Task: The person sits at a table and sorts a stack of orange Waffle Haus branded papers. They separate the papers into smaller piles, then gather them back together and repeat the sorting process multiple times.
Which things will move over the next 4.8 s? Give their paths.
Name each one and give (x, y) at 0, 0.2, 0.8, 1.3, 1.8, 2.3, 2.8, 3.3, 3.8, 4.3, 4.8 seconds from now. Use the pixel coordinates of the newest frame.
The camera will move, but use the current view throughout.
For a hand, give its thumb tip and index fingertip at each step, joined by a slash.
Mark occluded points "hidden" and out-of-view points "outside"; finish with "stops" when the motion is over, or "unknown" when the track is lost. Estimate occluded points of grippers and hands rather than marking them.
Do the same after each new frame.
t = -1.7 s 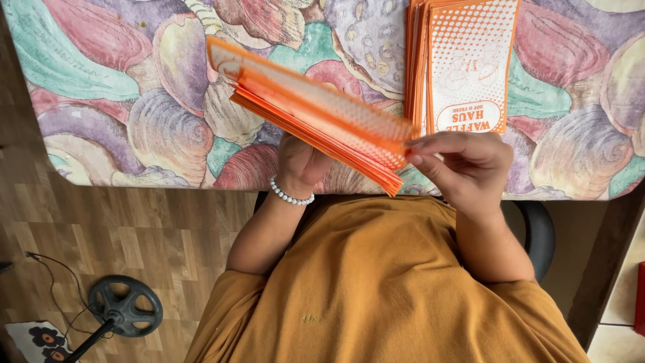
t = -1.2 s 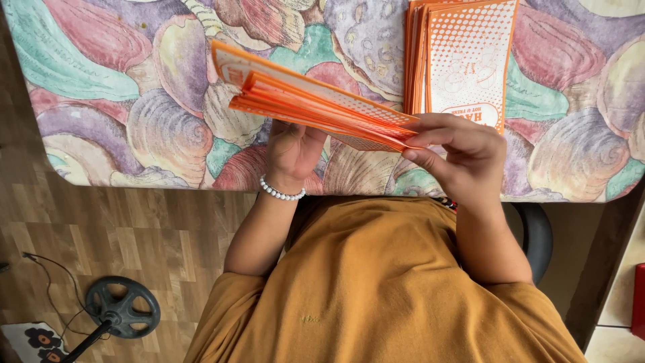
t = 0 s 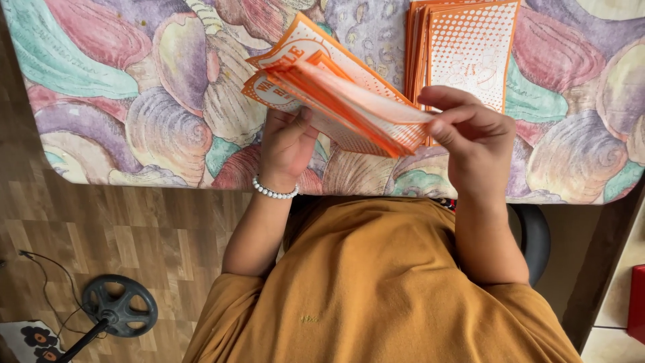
stack of orange Waffle Haus papers: (333, 101) (331, 93) (319, 79) (309, 79) (287, 70) (333, 76) (362, 125) (365, 105) (357, 92) (341, 99) (319, 102)
single orange Waffle Haus paper: (368, 101) (402, 88) (465, 41) (493, 37) (353, 66) (340, 74) hidden hidden hidden hidden hidden
single orange Waffle Haus paper: hidden hidden hidden hidden hidden hidden hidden hidden hidden (387, 59) (371, 53)
left hand: (310, 109)/(303, 79) (311, 107)/(308, 76) (306, 96)/(289, 64) (298, 97)/(295, 86) (306, 83)/(287, 59) (307, 94)/(296, 59) (349, 147)/(330, 95) (343, 122)/(314, 86) (338, 113)/(326, 92) (324, 100)/(317, 77) (298, 109)/(292, 86)
right hand: (426, 121)/(434, 121) (469, 97)/(477, 92) (503, 77)/(525, 71) (496, 90)/(517, 87) (361, 139)/(374, 137) (325, 157)/(336, 132) (369, 118)/(402, 43) (368, 100)/(397, 48) (358, 116)/(373, 64) (387, 131)/(398, 123) (399, 99)/(405, 97)

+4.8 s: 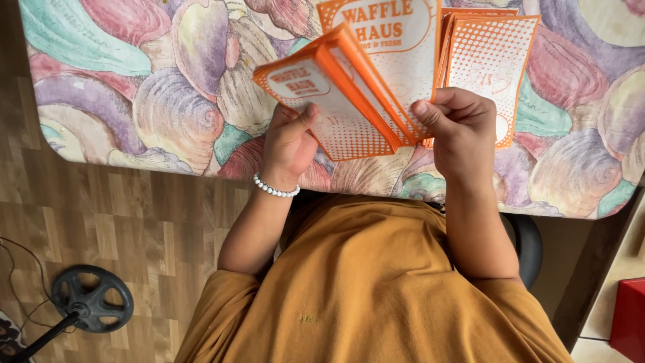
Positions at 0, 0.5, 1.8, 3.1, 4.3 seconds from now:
stack of orange Waffle Haus papers: (338, 99) (282, 148) (402, 159) (390, 125) (429, 109)
thick pile of orange Waffle Haus papers: (486, 73) (486, 73) (486, 73) (486, 73) (479, 48)
single orange Waffle Haus paper: (393, 55) (415, 70) (453, 122) (539, 85) hidden
left hand: (315, 104)/(312, 81) (247, 118)/(267, 126) (361, 152)/(362, 142) (374, 122)/(388, 105) (415, 103)/(422, 79)
right hand: (417, 104)/(422, 102) (435, 93)/(443, 55) (437, 134)/(467, 63) (546, 100)/(556, 85) (477, 76)/(503, 62)

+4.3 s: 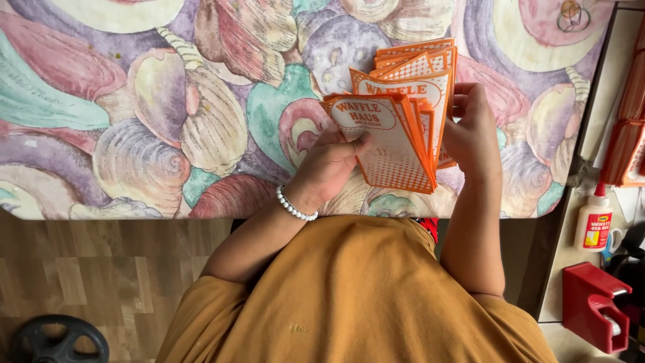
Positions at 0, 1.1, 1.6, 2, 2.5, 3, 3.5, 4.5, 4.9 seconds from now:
stack of orange Waffle Haus papers: (385, 141) (346, 79) (384, 134) (385, 133) (358, 131) (342, 135) (330, 133) (362, 115) (371, 106)
thick pile of orange Waffle Haus papers: (421, 86) outside hidden hidden hidden hidden hidden hidden hidden
single orange Waffle Haus paper: hidden hidden hidden (404, 137) (437, 121) (445, 113) (438, 110) (455, 115) (457, 125)
left hand: (372, 137)/(376, 115) (336, 105)/(315, 90) (370, 135)/(361, 148) (374, 139)/(363, 149) (352, 136)/(346, 129) (323, 146)/(328, 124) (310, 147)/(308, 141) (352, 140)/(347, 121) (360, 135)/(349, 116)
right hand: (423, 109)/(444, 94) outside (389, 133)/(400, 122) (418, 128)/(426, 131) (451, 118)/(451, 128) (458, 114)/(474, 115) (437, 132)/(488, 94) (443, 137)/(492, 101) (454, 144)/(464, 123)

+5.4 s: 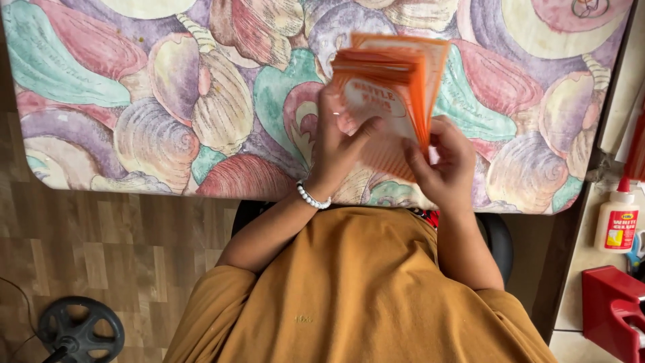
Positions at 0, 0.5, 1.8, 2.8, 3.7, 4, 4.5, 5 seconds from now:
stack of orange Waffle Haus papers: (385, 109) (361, 103) (364, 127) (355, 123) (359, 121) (346, 121) (340, 109) (347, 115)
left hand: (381, 123)/(351, 82) (347, 107)/(353, 105) (356, 131)/(352, 110) (357, 128)/(345, 102) (359, 122)/(350, 105) (359, 125)/(351, 114) (334, 113)/(321, 94) (345, 118)/(326, 95)
right hand: (408, 144)/(413, 129) (389, 136)/(426, 115) (480, 109)/(508, 80) (379, 132)/(407, 106) (401, 125)/(437, 96) (412, 124)/(429, 102) (479, 96)/(503, 83) (391, 123)/(398, 126)

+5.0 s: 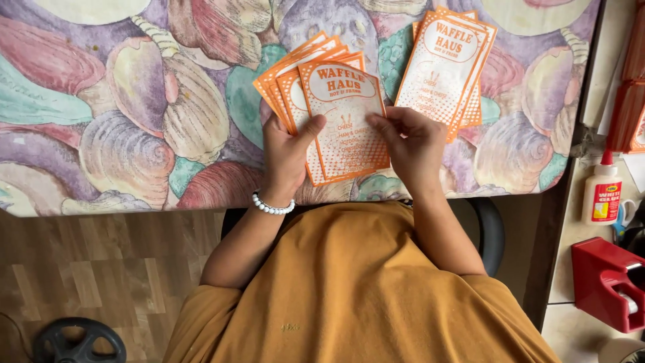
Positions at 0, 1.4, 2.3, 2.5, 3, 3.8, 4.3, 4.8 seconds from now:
stack of orange Waffle Haus papers: (328, 113) (308, 84) (306, 83) (316, 85) (253, 73) (255, 80) stops
small pile of orange Waffle Haus papers: (445, 73) (445, 73) (445, 73) (445, 73) (442, 71) (459, 97) (455, 82) (400, 103)
left hand: (325, 116)/(304, 92) (299, 72)/(297, 76) (299, 75)/(289, 78) (312, 82)/(293, 72) (237, 59)/(183, 22) (449, 96)/(436, 61) (436, 84)/(429, 77) outside
right hand: (374, 116)/(381, 118) (377, 85)/(382, 87) (386, 73)/(400, 66) (353, 89)/(373, 60) (433, 82)/(483, 74) (449, 100)/(481, 66) (449, 98)/(448, 91) (442, 76)/outside

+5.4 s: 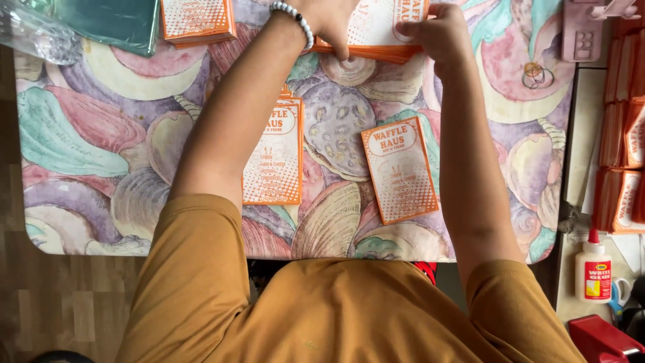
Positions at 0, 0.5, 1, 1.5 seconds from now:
thick pile of orange Waffle Haus papers: (375, 25) (366, 31) (372, 43) (372, 43)
left hand: (343, 60)/(348, 19) (350, 53)/outside (304, 13)/outside (303, 20)/(305, 4)
right hand: (398, 30)/(401, 20) (382, 41)/(405, 19) (394, 68)/(407, 11) (392, 62)/(404, 25)

